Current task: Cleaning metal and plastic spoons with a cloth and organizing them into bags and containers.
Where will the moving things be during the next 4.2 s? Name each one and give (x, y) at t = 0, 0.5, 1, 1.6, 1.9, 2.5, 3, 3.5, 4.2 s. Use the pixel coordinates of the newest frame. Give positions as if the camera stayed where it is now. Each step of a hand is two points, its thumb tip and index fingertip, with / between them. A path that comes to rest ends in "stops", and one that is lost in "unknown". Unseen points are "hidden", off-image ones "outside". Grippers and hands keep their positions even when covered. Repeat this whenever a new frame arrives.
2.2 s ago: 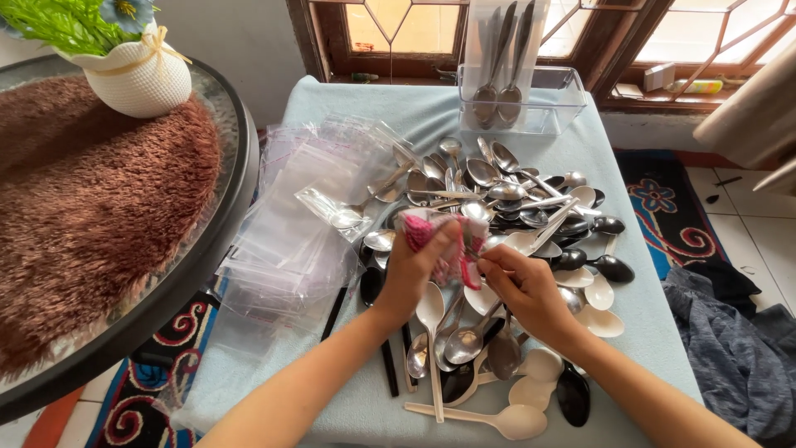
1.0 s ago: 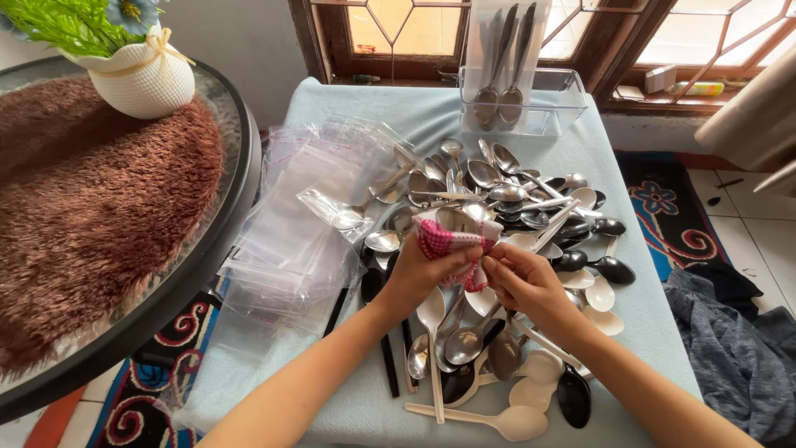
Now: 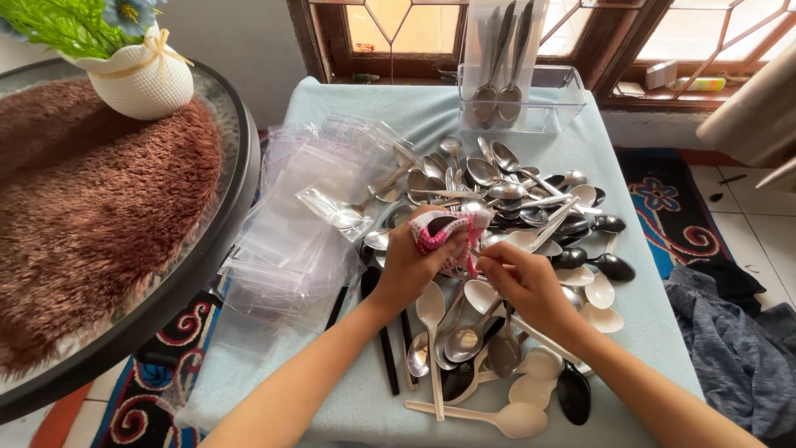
pink and white checkered cloth: (450, 233) (454, 236) (452, 236) (452, 232) (439, 228) (437, 227) (444, 235) (480, 271) (484, 291)
metal spoon: (476, 254) (480, 254) (477, 254) (478, 255) (473, 257) (461, 238) (443, 225) (495, 225) (560, 204)
left hand: (470, 240)/(456, 220) (473, 244)/(456, 221) (477, 245)/(467, 229) (471, 245)/(463, 228) (459, 228)/(449, 217) (445, 207)/(443, 215) (464, 219)/(459, 225) (511, 276)/(499, 274) (504, 273)/(481, 213)
right hand: (488, 263)/(479, 267) (488, 260)/(478, 270) (484, 265)/(474, 274) (485, 268)/(475, 276) (486, 267)/(476, 277) (487, 263)/(473, 280) (480, 283)/(476, 288) (506, 253)/(483, 230) (568, 204)/(568, 171)

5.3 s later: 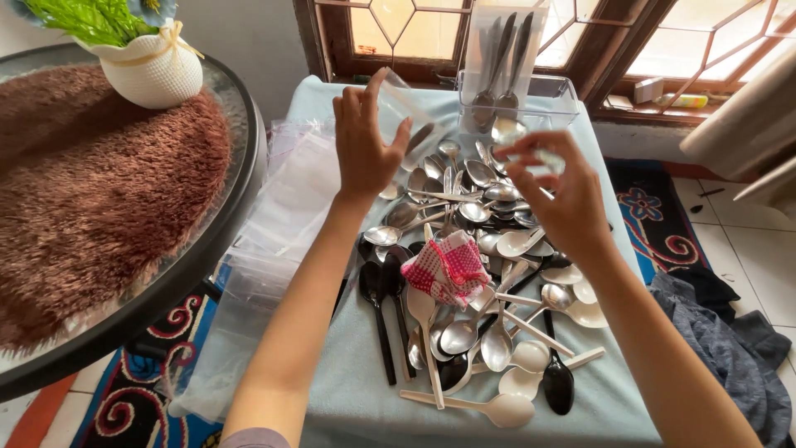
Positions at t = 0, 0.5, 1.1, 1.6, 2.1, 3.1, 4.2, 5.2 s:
metal spoon: (535, 154) (548, 119) (604, 79) (576, 100) (470, 137) hidden hidden (444, 195)
clear zip bag with spoon: (405, 131) (480, 150) (479, 154) (475, 153) (467, 152) (496, 168) (492, 196) (462, 177)
left hand: (407, 118)/(384, 73) (522, 184)/(469, 84) (509, 178)/(470, 86) (502, 171)/(460, 79) (509, 165)/(438, 82) (523, 202)/(514, 104) (512, 227)/(529, 131) (510, 196)/(501, 121)
right hand: (509, 168)/(518, 150) (511, 137)/(534, 118) (631, 76)/(598, 65) (590, 86)/(590, 87) (495, 137)/(484, 114) (528, 185)/(510, 174) (504, 217)/(501, 216) (490, 154)/(487, 158)

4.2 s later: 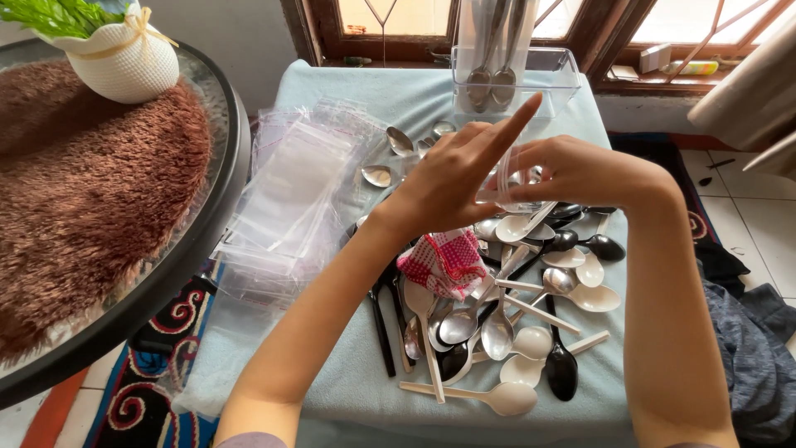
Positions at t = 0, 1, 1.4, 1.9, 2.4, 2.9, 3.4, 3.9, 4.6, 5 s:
metal spoon: hidden (439, 181) (466, 193) (490, 188) (496, 162) (486, 182) (490, 173) (501, 168) (488, 172) (537, 110)
clear zip bag with spoon: (488, 182) (457, 162) (470, 169) (487, 156) (477, 141) (468, 172) (467, 172) (477, 168) (466, 168) (517, 105)
left hand: (511, 212)/(524, 110) (509, 180)/(495, 100) (469, 176)/(468, 133) (487, 153)/(481, 142) (479, 129)/(458, 117) (468, 109)/(466, 114) (481, 122)/(478, 123) (470, 111)/(470, 102) (468, 111)/(465, 107) (468, 186)/(463, 160)
right hand: (501, 202)/(499, 202) (486, 136)/(483, 140) (485, 135)/(505, 144) (531, 105)/(525, 97) (532, 90)/(540, 81) (500, 126)/(505, 118) (497, 118)/(498, 115) (520, 100)/(528, 97) (510, 133)/(505, 128) (569, 78)/(573, 74)

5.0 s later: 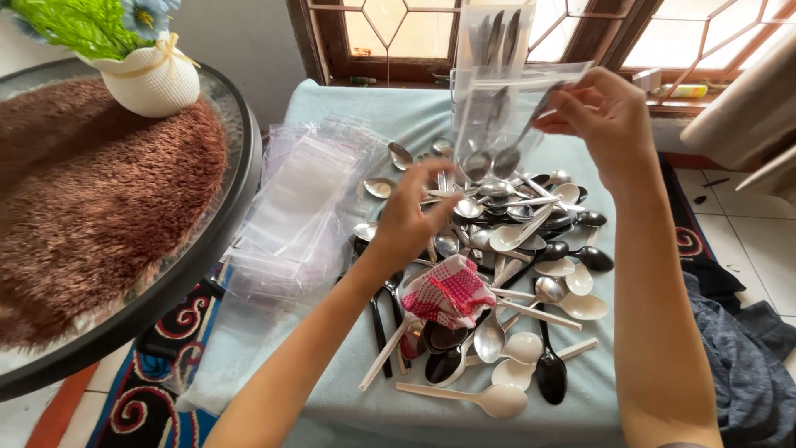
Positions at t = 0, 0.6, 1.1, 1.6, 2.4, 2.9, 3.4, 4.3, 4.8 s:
pink and white checkered cloth: (448, 292) (448, 292) (448, 292) (448, 292) (448, 292) (453, 295) (468, 256) (409, 212) (401, 192)
metal spoon: (526, 129) (527, 49) (508, 74) (508, 78) hidden hidden hidden hidden hidden
clear zip bag with spoon: (507, 124) (509, 44) (496, 67) (496, 71) (496, 71) (489, 68) stops
metal spoon: hidden hidden hidden hidden hidden hidden hidden (521, 149) (468, 212)
left hand: (462, 197)/(458, 173) (428, 216)/(435, 214) (430, 219)/(439, 217) (427, 216)/(435, 215) (432, 220)/(439, 219) (458, 324)/(468, 272) (461, 270)/(465, 248) (385, 187)/(420, 183) (353, 185)/(399, 179)
right hand: (553, 101)/(557, 98) (554, 15)/(561, 23) (499, 56)/(550, 22) (499, 75)/(509, 57) (502, 87)/(542, 25) (500, 138)/(503, 93) (530, 182)/(519, 169) (533, 163)/(523, 154) (479, 229)/(468, 213)

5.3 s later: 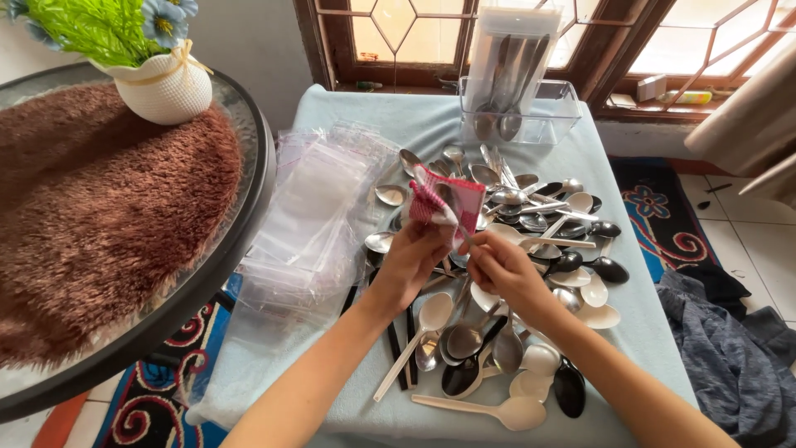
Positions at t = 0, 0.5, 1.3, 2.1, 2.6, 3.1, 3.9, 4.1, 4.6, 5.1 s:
pink and white checkered cloth: (445, 205) (420, 204) (412, 195) (444, 214) (449, 227) (444, 215) (419, 207) (427, 211) (439, 222) (491, 268)
metal spoon: (464, 230) (447, 242) (443, 235) (467, 242) (480, 244) (479, 234) (455, 238) (458, 236) (444, 229) (488, 229)
left hand: (446, 231)/(445, 214) (434, 227)/(424, 200) (438, 217)/(425, 197) (458, 228)/(457, 215) (447, 229)/(440, 213) (446, 221)/(436, 207) (431, 209)/(425, 202) (435, 213)/(431, 207) (439, 220)/(442, 216) (491, 297)/(491, 285)
right hand: (477, 252)/(461, 252) (469, 268)/(453, 270) (466, 264)/(451, 267) (479, 258)/(462, 248) (509, 249)/(491, 248) (508, 244)/(491, 241) (475, 256)/(472, 281) (476, 253)/(474, 279) (462, 287)/(468, 275) (497, 234)/(468, 229)

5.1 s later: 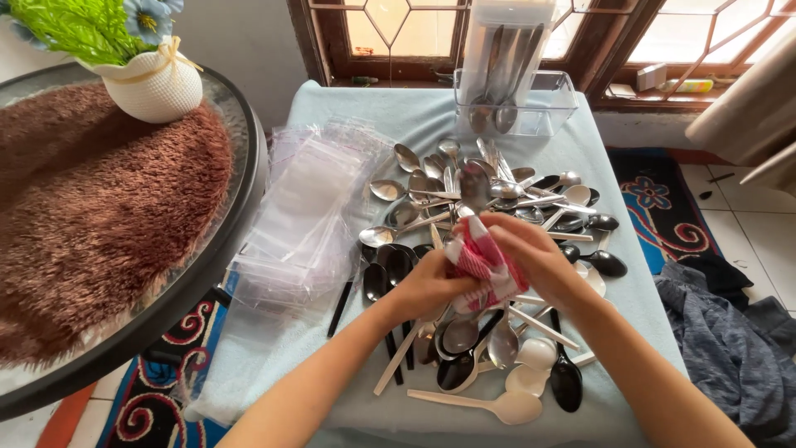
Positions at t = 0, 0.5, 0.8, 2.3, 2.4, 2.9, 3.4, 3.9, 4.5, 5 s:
pink and white checkered cloth: (485, 263) (495, 276) (464, 227) (472, 215) (463, 236) (482, 214) (490, 219) (467, 241) (460, 238) (502, 189)
metal spoon: (480, 224) (513, 217) (583, 185) (413, 197) (403, 198) (415, 195) (418, 199) (412, 193) (427, 191) (452, 221)
left hand: (484, 292)/(485, 280) (488, 297)/(489, 287) (464, 245)/(440, 193) (460, 231)/(446, 233) (451, 227)/(435, 230) (471, 245)/(444, 223) (469, 242)/(446, 231) (456, 235)/(442, 205) (448, 238)/(445, 238) (447, 241)/(453, 218)
right hand: (488, 228)/(461, 224) (529, 204)/(495, 209) (594, 170)/(559, 179) (478, 244)/(483, 211) (478, 257)/(504, 189) (528, 206)/(508, 195) (512, 215)/(506, 200) (447, 277)/(466, 239) (462, 271)/(451, 246) (512, 220)/(503, 193)

